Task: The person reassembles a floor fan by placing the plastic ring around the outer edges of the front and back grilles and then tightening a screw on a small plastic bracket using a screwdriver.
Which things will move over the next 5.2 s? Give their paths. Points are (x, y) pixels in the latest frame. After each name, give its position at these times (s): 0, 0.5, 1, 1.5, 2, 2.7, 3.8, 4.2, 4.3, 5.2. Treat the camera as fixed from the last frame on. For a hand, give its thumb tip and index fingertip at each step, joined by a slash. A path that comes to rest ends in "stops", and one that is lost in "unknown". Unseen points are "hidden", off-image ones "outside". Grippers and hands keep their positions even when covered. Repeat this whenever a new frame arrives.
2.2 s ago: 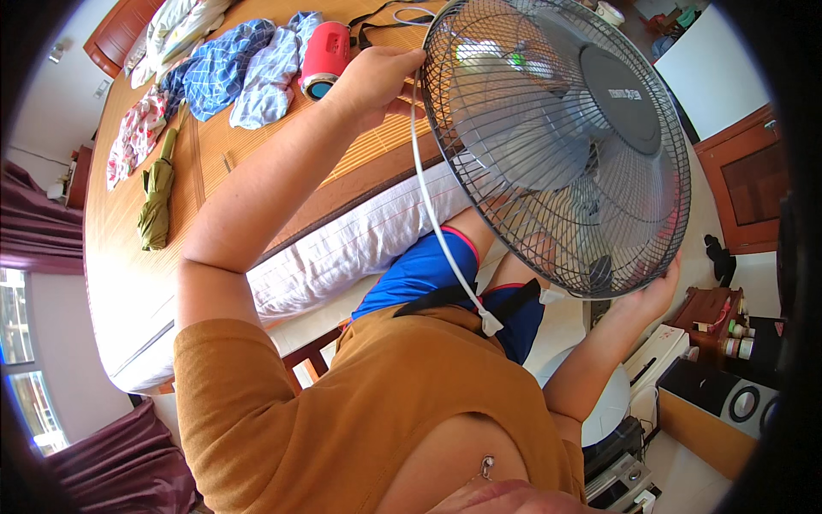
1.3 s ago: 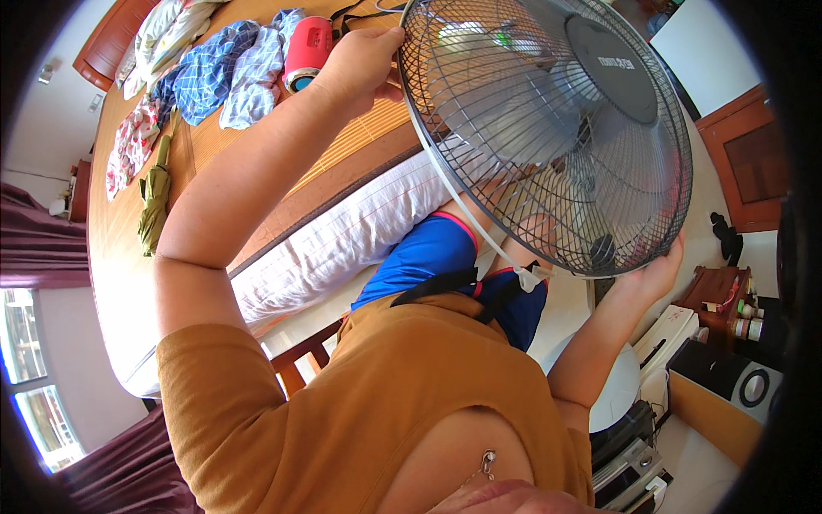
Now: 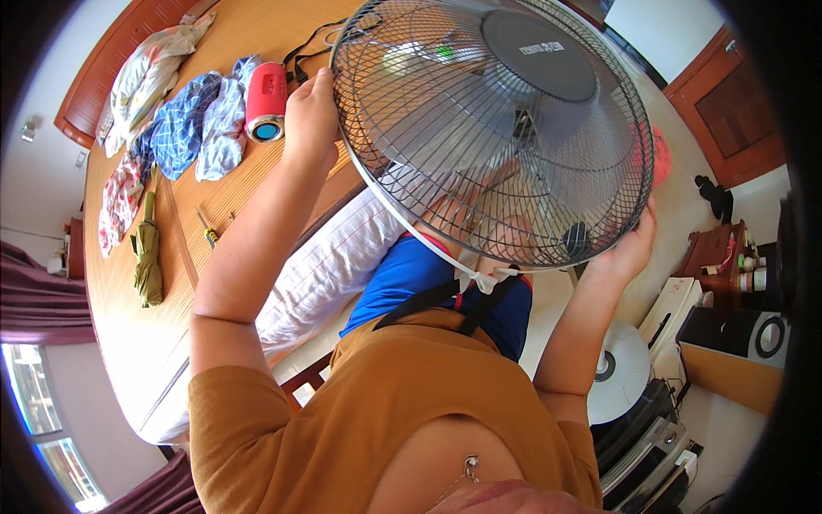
white plastic grille ring: (405, 225) (408, 233) (408, 234) (409, 234) (406, 236) (402, 236) (399, 235) (401, 233) (400, 234) (402, 241)
left hand: (324, 71)/(346, 78) (320, 70)/(328, 53) (324, 62)/(343, 55) (323, 64)/(341, 53) (322, 64)/(338, 53) (325, 70)/(332, 50) (323, 70)/(329, 52) (323, 66)/(327, 48) (323, 67)/(327, 50) (316, 73)/(332, 53)

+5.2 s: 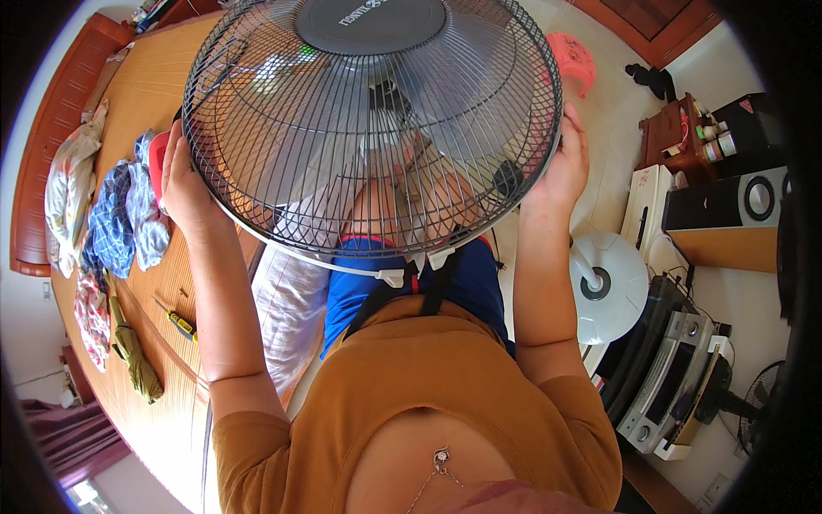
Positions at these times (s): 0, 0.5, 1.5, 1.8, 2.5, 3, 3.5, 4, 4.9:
floor fan with black wire grille: (372, 113) (372, 115) (368, 117) (367, 115) (358, 120) (342, 97) (261, 140) (325, 134) (351, 97)
white plastic grille ring: (315, 262) (320, 259) (320, 241) (320, 242) (362, 233) (384, 222) (330, 135) (331, 188) (310, 241)
left hand: (181, 139)/(190, 111) (181, 134)/(192, 106) (187, 132)/(195, 107) (183, 141)/(180, 120) (198, 193)/(201, 175) (263, 213)/(224, 195) (397, 257)/(372, 230) (416, 267)/(393, 254) (257, 261)/(241, 224)
right hand: (565, 119)/(564, 105) (565, 119)/(566, 107) (570, 119)/(572, 108) (569, 121)/(572, 109) (565, 118)/(568, 107) (571, 117)/(577, 100) (577, 106)/(560, 90) (576, 111)/(568, 90) (566, 115)/(566, 94)

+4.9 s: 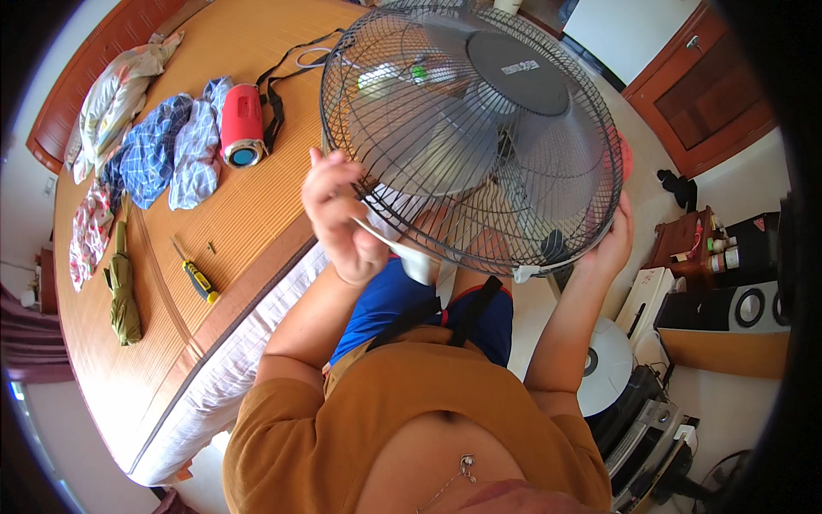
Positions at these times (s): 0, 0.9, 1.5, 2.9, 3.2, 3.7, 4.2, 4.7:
white plastic grille ring: (392, 244) (303, 126) (298, 67) (466, 297) (463, 381) (505, 358) (534, 368) (461, 342)
left hand: (376, 240)/(360, 201) (277, 154)/(297, 124) (232, 76)/(258, 60) (83, 158)/(88, 158) (173, 181)/(181, 179) (225, 204)/(239, 190) (217, 171)/(228, 167) (186, 167)/(191, 169)
right hand: (615, 207)/(619, 190) (612, 218)/(622, 202) (648, 195)/(647, 189) (761, 194)/(753, 187) (724, 180)/(717, 175) (710, 138)/(704, 133) (665, 229)/(662, 222) (681, 205)/(675, 193)

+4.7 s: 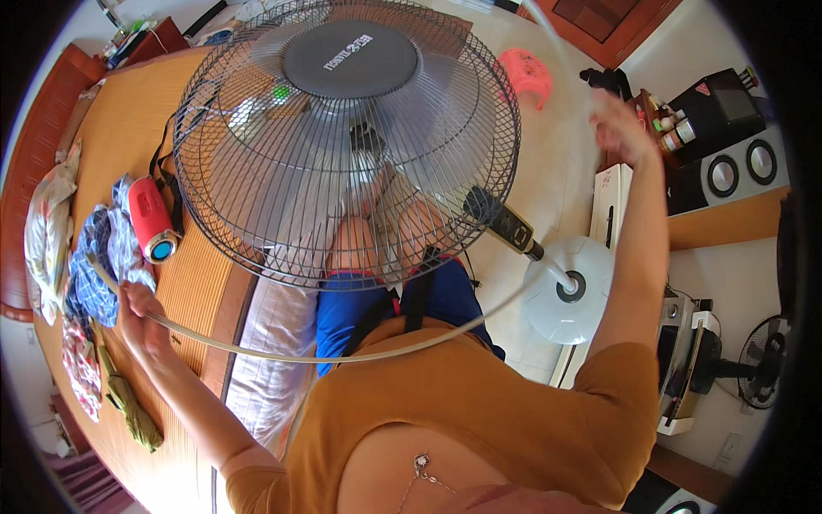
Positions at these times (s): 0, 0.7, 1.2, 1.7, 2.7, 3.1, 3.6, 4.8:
white plastic grille ring: (398, 351) (378, 322) (429, 314) (397, 300) (481, 289) (533, 313) (621, 272) outside
left hand: (120, 286)/(124, 286) (194, 282)/(202, 275) (297, 329)/(315, 317) (227, 314)/(240, 298) (336, 368)/(344, 343) (214, 340)/(144, 287) (77, 106)/(94, 89) (156, 145)/(166, 137)
right hand: (605, 104)/(595, 93) (486, 185)/(462, 181) (516, 211)/(511, 211) (559, 149)/(561, 138) (621, 53)/(600, 33) (548, 22)/outside (623, 119)/(606, 94) (516, 76)/(504, 73)

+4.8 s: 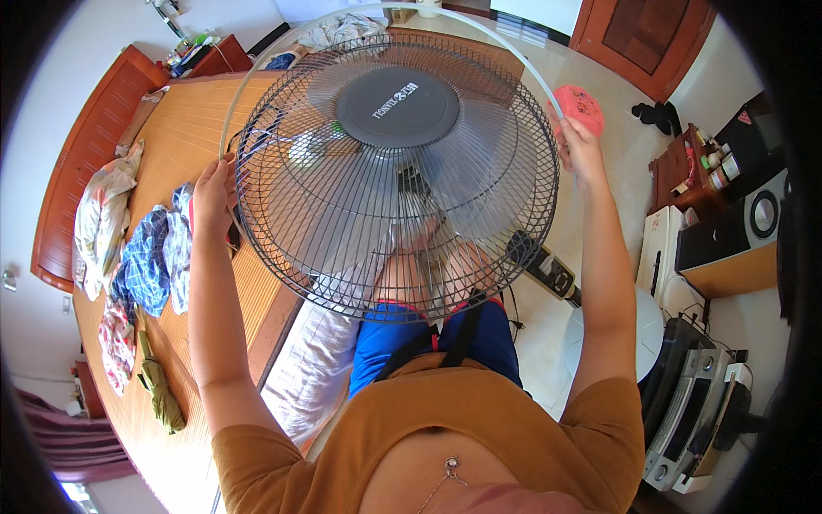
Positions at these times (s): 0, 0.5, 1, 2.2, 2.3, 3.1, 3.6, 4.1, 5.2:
floor fan with black wire grille: (398, 173) (397, 174) (398, 179) (403, 154) (409, 144) (414, 150) stops
white plastic grille ring: (398, 5) (510, 27) (524, 30) outside outside (477, 10) (315, 5) outside (287, 39)
left hand: (222, 162)/(232, 156) (235, 152)/(249, 141) (230, 160)/(248, 148) (251, 125)/(266, 116) (256, 118)/(274, 110) (264, 117)/(283, 105) (261, 117)/(281, 105) (255, 121)/(275, 110) (258, 116)/(275, 110)
right hand: (564, 121)/(553, 117) (573, 157)/(564, 152) (572, 160)/(566, 149) (562, 132)/(554, 130) (563, 127)/(556, 126) (577, 145)/(567, 143) (577, 150)/(567, 147) (576, 158)/(568, 149) (583, 153)/(577, 152)

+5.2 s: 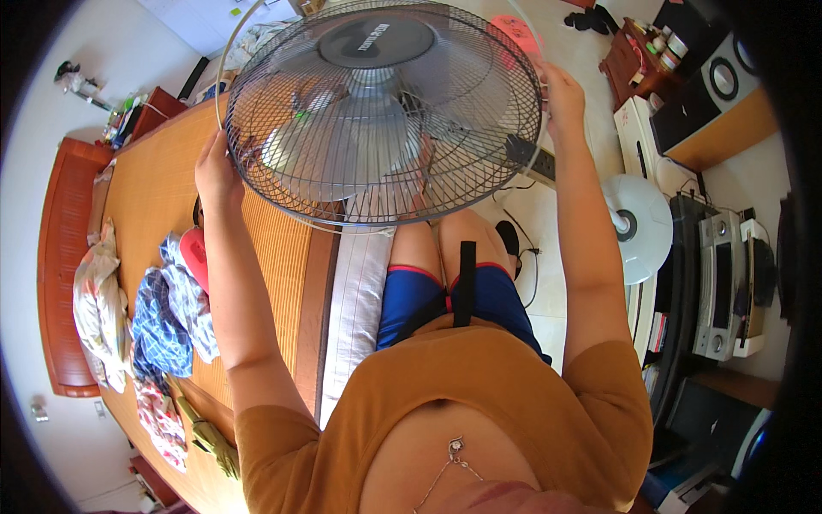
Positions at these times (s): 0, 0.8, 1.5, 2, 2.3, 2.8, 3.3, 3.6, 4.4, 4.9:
white plastic grille ring: (229, 45) (260, 230) (275, 228) (279, 229) (280, 228) (279, 228) (285, 225) (291, 230) (292, 222) (287, 234)
right hand: (543, 65)/(536, 66) (559, 83)/(550, 84) (555, 92)/(545, 95) (548, 94)/(538, 99) (547, 94)/(538, 100) (542, 91)/(530, 98) (542, 90)/(528, 88) stops

